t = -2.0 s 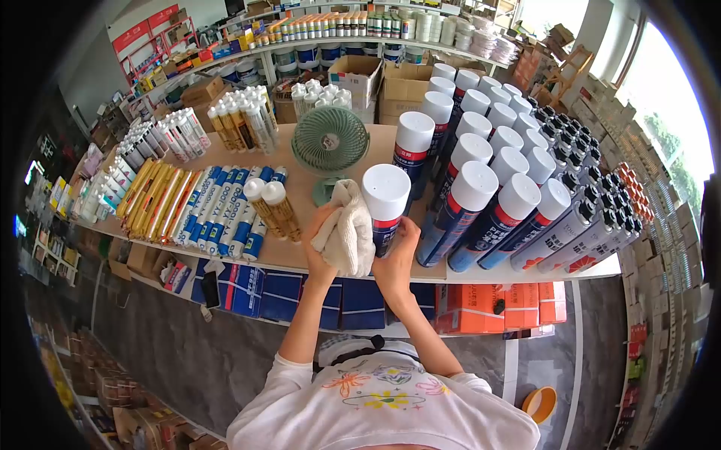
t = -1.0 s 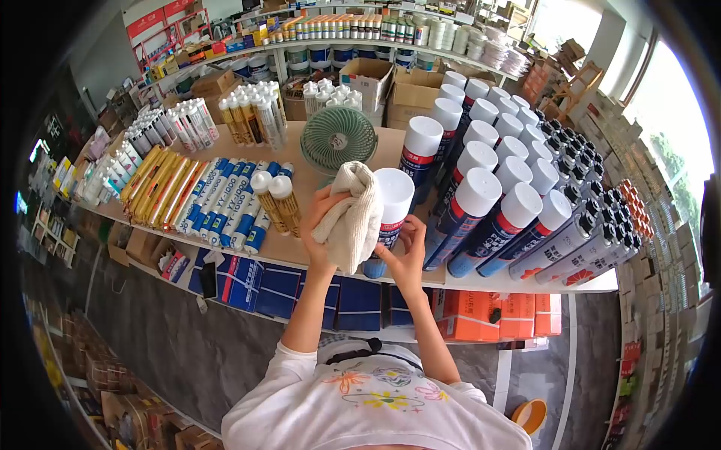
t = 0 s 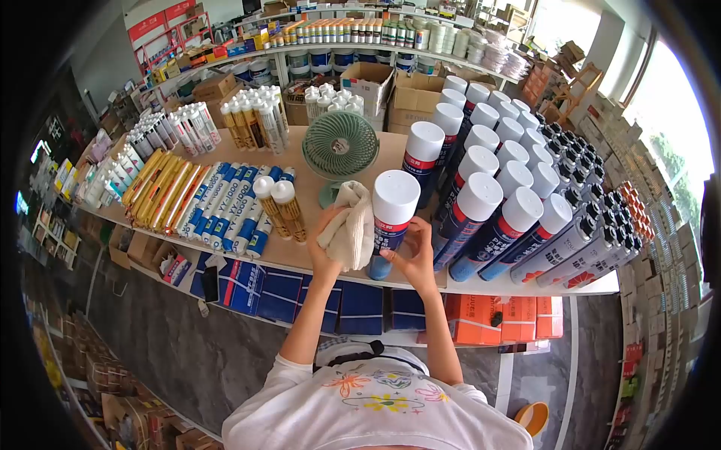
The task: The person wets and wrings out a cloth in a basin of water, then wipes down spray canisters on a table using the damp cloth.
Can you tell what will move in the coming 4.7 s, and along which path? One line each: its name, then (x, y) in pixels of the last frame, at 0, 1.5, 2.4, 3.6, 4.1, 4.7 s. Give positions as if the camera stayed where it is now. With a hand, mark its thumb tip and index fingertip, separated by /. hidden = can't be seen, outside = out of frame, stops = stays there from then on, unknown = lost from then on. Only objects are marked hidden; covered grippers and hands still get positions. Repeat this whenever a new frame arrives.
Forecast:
white cloth: (350, 226) (370, 231) (368, 233) (352, 232) (350, 232) (352, 247)
blue spray canister with white cap: (391, 228) (400, 219) (402, 211) (386, 222) stops
left hand: (355, 227)/(347, 208) (372, 230)/(368, 213) (371, 231)/(370, 214) (351, 219)/(352, 212) (348, 218)/(350, 209) (351, 235)/(348, 227)
right hand: (381, 254)/(406, 220) (403, 238)/(413, 222) (411, 213)/(424, 188) (384, 223)/(394, 193) (393, 220)/(390, 196) (391, 219)/(411, 190)

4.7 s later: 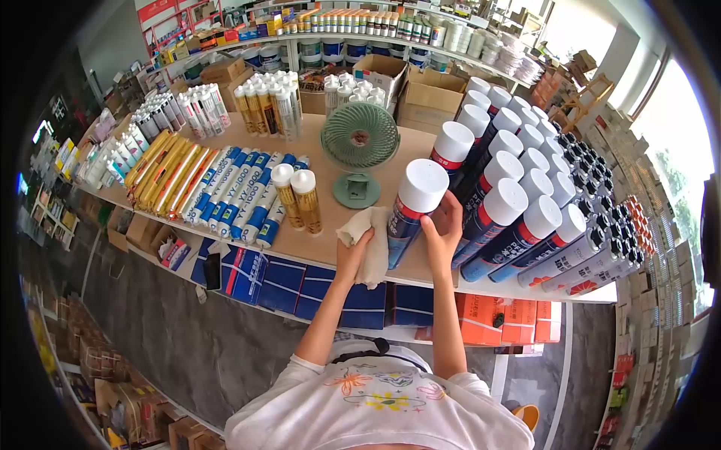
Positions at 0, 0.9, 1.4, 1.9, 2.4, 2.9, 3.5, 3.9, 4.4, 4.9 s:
white cloth: (371, 242) (381, 221) (380, 240) (374, 244) (376, 223) (368, 247) (377, 224) (371, 244) (381, 196) (373, 212)
blue spray canister with white cap: (410, 216) (420, 216) (425, 223) (417, 227) (410, 227) (410, 227) (414, 224) (414, 225) (414, 223) (409, 222)
left hand: (371, 230)/(367, 221) (384, 208)/(383, 200) (383, 229)/(379, 217) (373, 230)/(372, 220) (374, 208)/(373, 196) (368, 235)/(366, 227) (375, 209)/(375, 197) (375, 229)/(375, 219) (384, 177)/(388, 168) (375, 192)/(383, 191)
right hand: (419, 218)/(439, 190) (415, 231)/(449, 204) (408, 222)/(434, 203) (415, 237)/(414, 208) (406, 236)/(409, 207) (397, 248)/(435, 218) (407, 243)/(433, 212) (408, 245)/(431, 212) (409, 243)/(429, 211) (410, 243)/(423, 207)

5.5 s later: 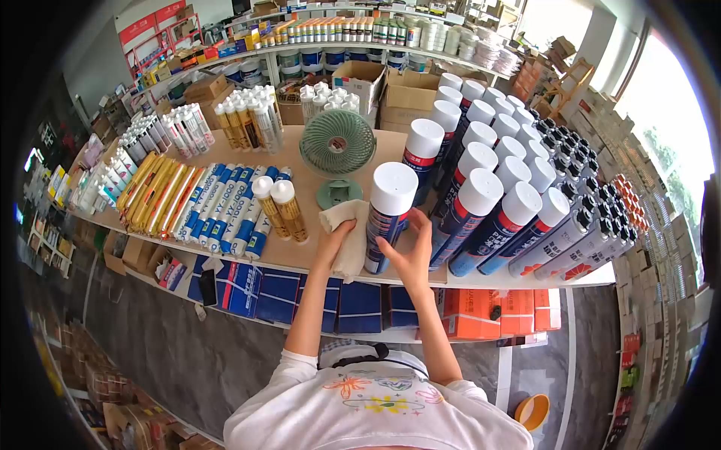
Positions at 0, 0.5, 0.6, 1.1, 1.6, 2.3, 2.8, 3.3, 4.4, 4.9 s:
white cloth: (350, 236) (354, 210) (356, 193) (352, 212) (397, 169) (369, 179) (382, 228) (368, 226) (358, 218) (356, 228)
blue spray canister with white cap: (386, 222) (389, 218) (392, 218) (387, 218) (388, 223) (392, 221) (425, 209) (400, 206) (391, 209) (391, 209)
left hand: (353, 221)/(353, 215) (352, 195)/(354, 186) (353, 177)/(356, 167) (356, 197)/(355, 186) (394, 168)/(410, 147) (370, 160)/(368, 146) (379, 214)/(377, 207) (360, 214)/(359, 206) (361, 202)/(359, 193) (358, 211)/(364, 212)
right hand: (381, 238)/(415, 211) (383, 237)/(392, 207) (384, 237)/(393, 206) (381, 239)/(394, 208) (381, 239)/(397, 205) (379, 237)/(395, 208) (405, 229)/(429, 209) (384, 223)/(411, 203) (386, 225)/(395, 195) (376, 248)/(408, 220)

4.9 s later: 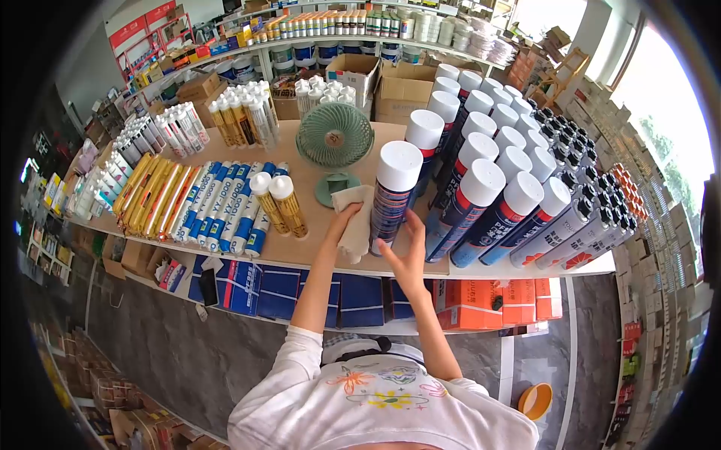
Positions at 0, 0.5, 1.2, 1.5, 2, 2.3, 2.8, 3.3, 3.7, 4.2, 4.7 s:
white cloth: (356, 222) (356, 235) (356, 218) (344, 226) (327, 231) (339, 214) (354, 232) (353, 235) (350, 214) (349, 239) (351, 221)
left hand: (358, 205)/(364, 205) (351, 222)/(354, 216) (359, 200)/(368, 202) (339, 215)/(350, 208) (319, 202)/(348, 197) (335, 195)/(352, 192) (356, 216)/(357, 210) (353, 221)/(349, 213) (349, 199)/(349, 191) (354, 223)/(356, 221) (350, 204)/(355, 199)
right hand: (379, 242)/(410, 212) (398, 218)/(402, 195) (389, 222)/(411, 200) (387, 223)/(410, 200) (378, 194)/(417, 173) (396, 202)/(417, 166) (394, 206)/(396, 171) (376, 213)/(419, 181) (380, 206)/(408, 172) (384, 212)/(396, 175) (383, 211)/(396, 175)

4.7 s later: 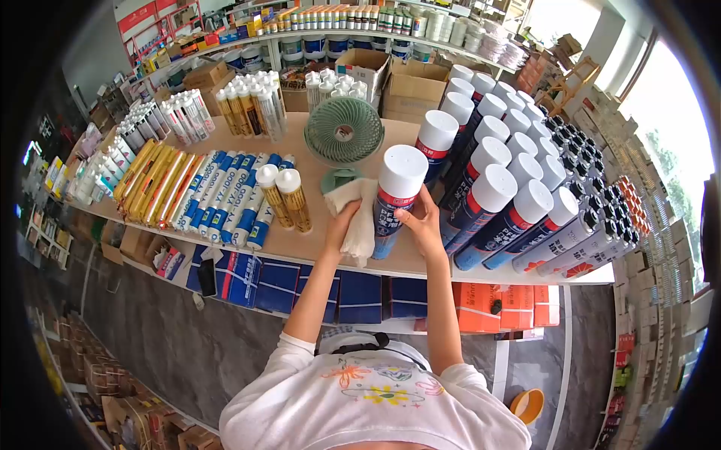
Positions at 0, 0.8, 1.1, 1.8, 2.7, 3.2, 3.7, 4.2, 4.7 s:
white cloth: (358, 218) (349, 247) (345, 238) stops
blue spray canister with white cap: (394, 205) (393, 205) (395, 204) (395, 202) (378, 167) (391, 122) (411, 96) (416, 99) (420, 99)
left hand: (358, 202)/(363, 196) (350, 231)/(354, 231) (345, 224)/(346, 221) (386, 242)/(353, 201) (393, 188)/(371, 165) (402, 138)/(383, 124) (419, 108)/(403, 96) (421, 110)/(406, 94) (425, 112)/(411, 95)
right hand: (393, 211)/(407, 174) (367, 241)/(395, 211) (367, 240)/(392, 214) (370, 251)/(392, 223) (379, 247)/(397, 227) (388, 247)/(387, 238) (390, 249)/(387, 239) stops

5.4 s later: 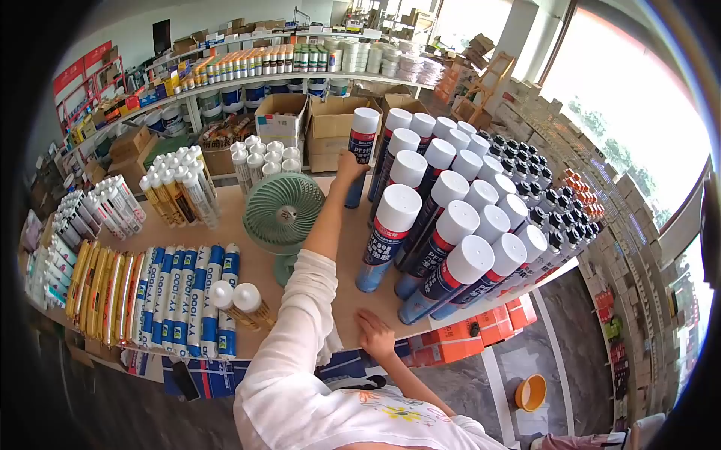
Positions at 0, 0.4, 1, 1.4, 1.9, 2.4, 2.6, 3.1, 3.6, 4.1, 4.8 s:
white cloth: (331, 343) (331, 343) (331, 343) (331, 343) (329, 335) (326, 319) (344, 315) (445, 279) (452, 284) (396, 272) (370, 230)
blue spray canister with white cap: (359, 154) (375, 160) stops
blue spray canister with white cap: (385, 241) (385, 241) (383, 251) (375, 285) (379, 291) (382, 293) (381, 293) (378, 294) (379, 292) (378, 288) (375, 288)
left hand: (369, 168)/(349, 151) (360, 198)/(347, 180) (393, 275)/(370, 248) (385, 310)/(360, 284) (324, 325)/(295, 306) (321, 316)/(299, 298) (325, 302)/(308, 271) (430, 247)/(416, 208) (422, 257)/(422, 227) (372, 249)/(353, 215) (358, 219)/(357, 210)
right hand: (367, 330)/(358, 317) (365, 331)/(358, 317) (374, 336)/(367, 328) (389, 327)/(388, 323) (397, 318)/(410, 301) (369, 296)/(404, 257) (362, 296)/(393, 258) (359, 293)/(390, 258) stops

